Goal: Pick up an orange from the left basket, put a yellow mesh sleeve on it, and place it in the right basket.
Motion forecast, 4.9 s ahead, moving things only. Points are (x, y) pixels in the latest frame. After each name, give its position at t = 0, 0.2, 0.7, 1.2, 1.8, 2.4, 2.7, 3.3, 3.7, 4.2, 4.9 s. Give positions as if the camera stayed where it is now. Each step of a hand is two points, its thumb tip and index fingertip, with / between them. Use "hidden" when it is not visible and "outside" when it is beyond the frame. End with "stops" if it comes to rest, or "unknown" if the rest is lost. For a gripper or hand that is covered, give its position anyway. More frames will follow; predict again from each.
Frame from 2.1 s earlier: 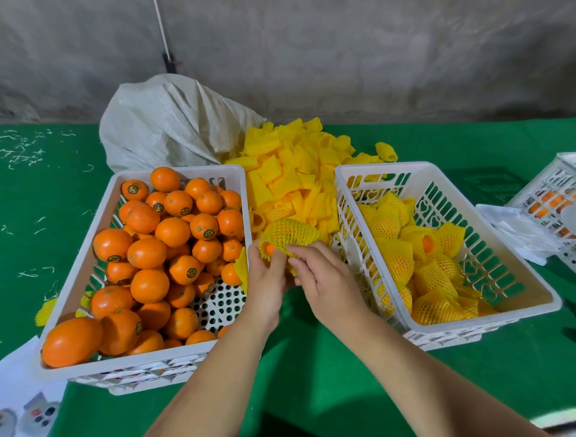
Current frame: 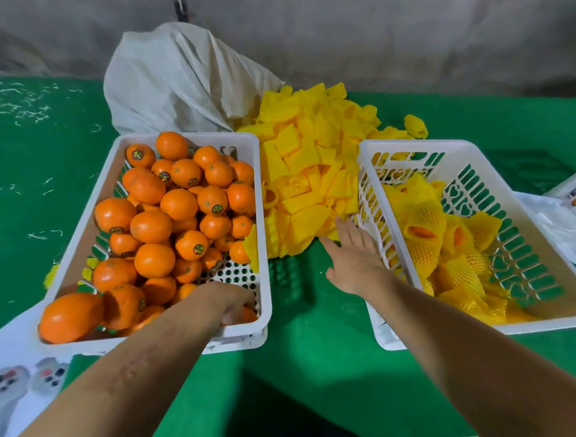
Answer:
orange: (243, 315) (244, 276) (257, 219) (294, 231) (292, 243) (299, 254) (300, 242) (290, 229) (286, 239) (290, 230) (327, 232)
yellow mesh sleeve: (311, 221) (311, 221) (297, 228) (312, 236) (314, 229) (306, 217) (311, 211) (300, 207) (293, 219) (295, 215) (324, 224)
left hand: (243, 313)/(252, 301) (253, 291)/(243, 258) (274, 225)/(244, 207) (293, 217)/(293, 216) (286, 230)/(294, 219) (299, 238)/(308, 227) (310, 228)/(302, 219) (310, 239)/(282, 209) (304, 242)/(281, 223) (296, 230)/(281, 215) (298, 240)/(298, 212)
right hand: (327, 266)/(321, 229) (311, 265)/(301, 237) (315, 220)/(313, 214) (318, 220)/(310, 218) (321, 216)/(314, 219) (312, 228)/(307, 211) (317, 215)/(320, 211) (309, 218)/(305, 213) (299, 239)/(292, 219) (327, 234)/(323, 215) (313, 231)/(340, 195)

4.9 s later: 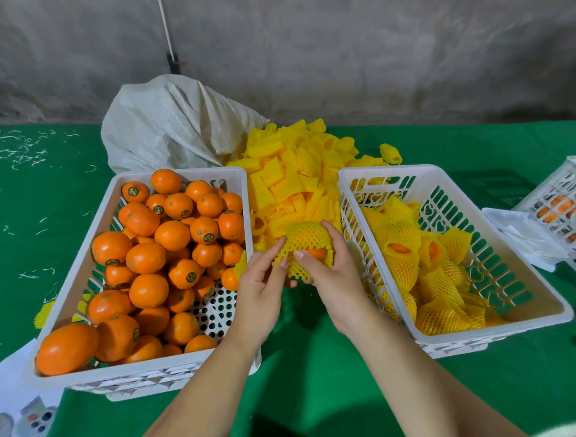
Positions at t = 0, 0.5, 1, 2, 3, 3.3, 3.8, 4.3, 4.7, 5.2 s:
orange: (309, 251) (339, 232) hidden hidden hidden hidden hidden hidden hidden hidden
yellow mesh sleeve: (306, 244) (336, 226) hidden hidden hidden hidden hidden hidden hidden hidden
orange: hidden hidden hidden (229, 235) (270, 255) (287, 277) (272, 258) (275, 259) (263, 254) (272, 250)
yellow mesh sleeve: hidden hidden hidden (318, 225) (299, 238) (298, 234) (285, 228) (285, 233) (268, 244) (277, 240)
left hand: (284, 260)/(282, 234) (314, 275)/(309, 244) (234, 264)/(232, 225) (226, 242)/(230, 225) (287, 249)/(263, 229) (302, 287)/(294, 251) (289, 259)/(267, 238) (288, 268)/(269, 241) (279, 257)/(261, 241) (286, 253)/(270, 246)
right hand: (295, 251)/(319, 217) (332, 231)/(351, 203) (338, 235)/(334, 207) (329, 221)/(319, 219) (306, 244)/(307, 234) (307, 245)/(306, 234) (298, 250)/(290, 244) (294, 248)/(284, 242) (278, 273)/(270, 256) (288, 263)/(273, 243)

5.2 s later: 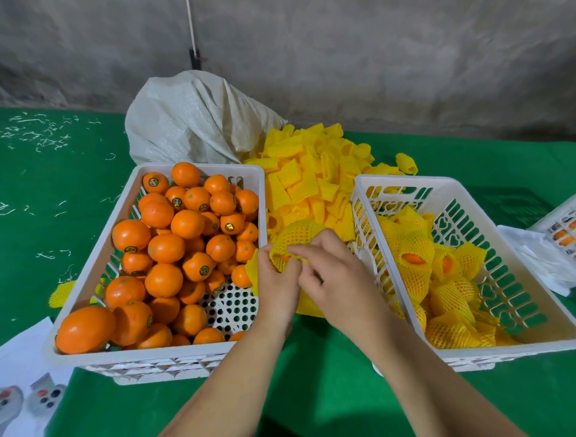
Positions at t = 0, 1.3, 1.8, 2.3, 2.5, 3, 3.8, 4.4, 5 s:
orange: (290, 250) (340, 255) hidden hidden hidden hidden hidden hidden hidden
yellow mesh sleeve: (295, 241) (341, 252) (386, 216) hidden hidden hidden hidden hidden hidden
orange: hidden hidden hidden (240, 281) (227, 253) (280, 250) (297, 258) (311, 270) (310, 263)
yellow mesh sleeve: (309, 305) (309, 305) (309, 305) (309, 305) (308, 299) (309, 259) (320, 253) (313, 238) (307, 233)
left hand: (302, 255)/(286, 246) (315, 269)/(309, 230) unknown
right hand: (305, 265)/(292, 243) (346, 221)/(343, 223) (366, 234)/(388, 209) (354, 271)/(349, 246) (319, 313)/(317, 301) (324, 264)/(320, 258) (318, 257)/(309, 239) (320, 259)/(315, 249) (319, 246)/(315, 243)

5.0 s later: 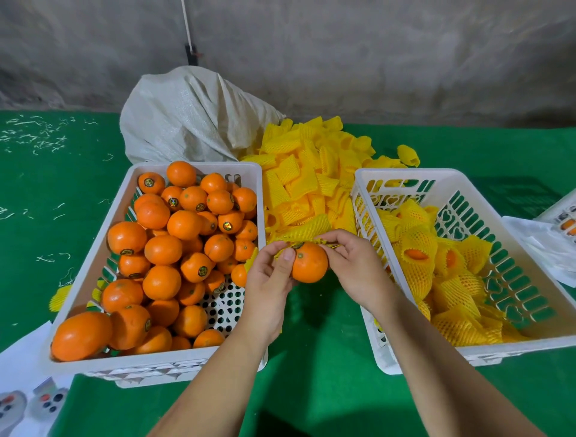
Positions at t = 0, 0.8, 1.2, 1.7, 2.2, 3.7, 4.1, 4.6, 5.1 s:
orange: (309, 262) (289, 257) (302, 260) (299, 256) (295, 251) (400, 194) (389, 200) stops
yellow mesh sleeve: (304, 232) (307, 237) (314, 242) (306, 248) (300, 243) (399, 191) (389, 197) stops
yellow mesh sleeve: (279, 305) (279, 305) (279, 305) (279, 305) (279, 305) (279, 305) (310, 312) (319, 252) (316, 239)
left hand: (292, 246)/(289, 244) (306, 255)/(285, 237) (316, 265)/(296, 236) (309, 265)/(295, 240) (303, 251)/(283, 242) (295, 329)/(281, 284) (294, 310)/(299, 305) (303, 234)/(310, 229) (229, 258)/(236, 215)
right hand: (318, 244)/(314, 241) (309, 254)/(307, 246) (318, 249)/(315, 240) (309, 268)/(321, 239) (330, 259)/(324, 244) (366, 241)/(395, 205) (368, 244)/(376, 205) (308, 252)/(305, 231) (314, 244)/(314, 231)

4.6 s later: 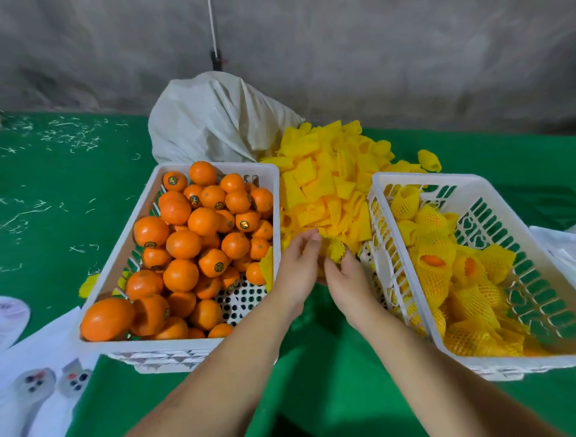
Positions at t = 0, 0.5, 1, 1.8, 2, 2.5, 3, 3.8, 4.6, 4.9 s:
orange: hidden hidden (246, 224) (318, 270) (322, 269) (305, 260) (302, 255) (307, 261) (440, 198) (428, 213)
yellow mesh sleeve: (331, 250) (327, 245) (324, 257) (321, 240) (323, 241) (320, 238) (306, 241) (310, 254) (441, 195) (428, 211)
left hand: (318, 234)/(325, 229) (244, 256)/(253, 215) (249, 236)/(260, 206) (334, 268)/(335, 255) (328, 259)/(331, 260) (327, 256)/(307, 243) (314, 263)/(295, 237) (310, 263)/(320, 237) (264, 248)/(252, 232) (266, 311)/(265, 281)
right hand: (321, 252)/(319, 231) (328, 245)/(329, 232) (327, 257)/(337, 235) (330, 244)/(329, 238) (329, 254)/(330, 235) (340, 254)/(336, 245) (329, 270)/(323, 243) (293, 283)/(328, 227) (429, 183)/(461, 197) (361, 240)/(389, 201)

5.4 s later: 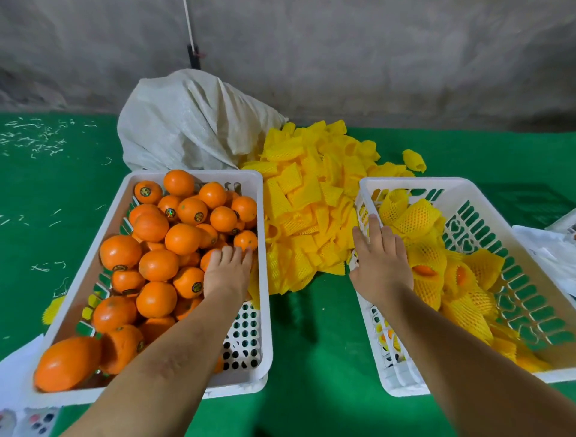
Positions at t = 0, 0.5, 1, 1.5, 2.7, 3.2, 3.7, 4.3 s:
orange: (214, 261) (215, 265) (259, 257) (288, 298) (304, 309) (265, 272) (265, 273) (278, 276)
yellow mesh sleeve: hidden (293, 270) (300, 269) (305, 271) (310, 265) (277, 261) (274, 261) (279, 264)
left hand: (241, 279)/(249, 243) (238, 276)/(248, 258) (275, 264)/(257, 235) (308, 307)/(286, 267) (314, 306)/(310, 278) (282, 272)/(257, 244) (272, 277)/(271, 273) (282, 289)/(272, 250)
right hand: (355, 265)/(360, 225) (289, 279)/(295, 265) (305, 261)/(309, 243) (312, 280)/(306, 272) (310, 276)/(313, 272) (287, 295)/(287, 286) (278, 296)/(272, 283) (294, 278)/(302, 249)

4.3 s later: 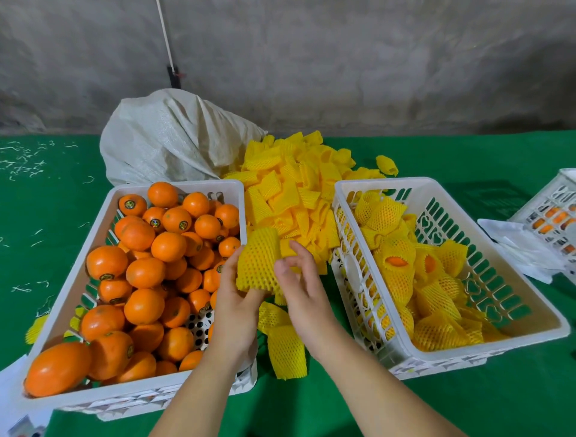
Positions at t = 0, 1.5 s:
yellow mesh sleeve: (260, 261) (418, 233)
left hand: (264, 283)/(252, 247) (214, 296)/(206, 264)
right hand: (271, 266)/(279, 244) (284, 341)/(289, 331)

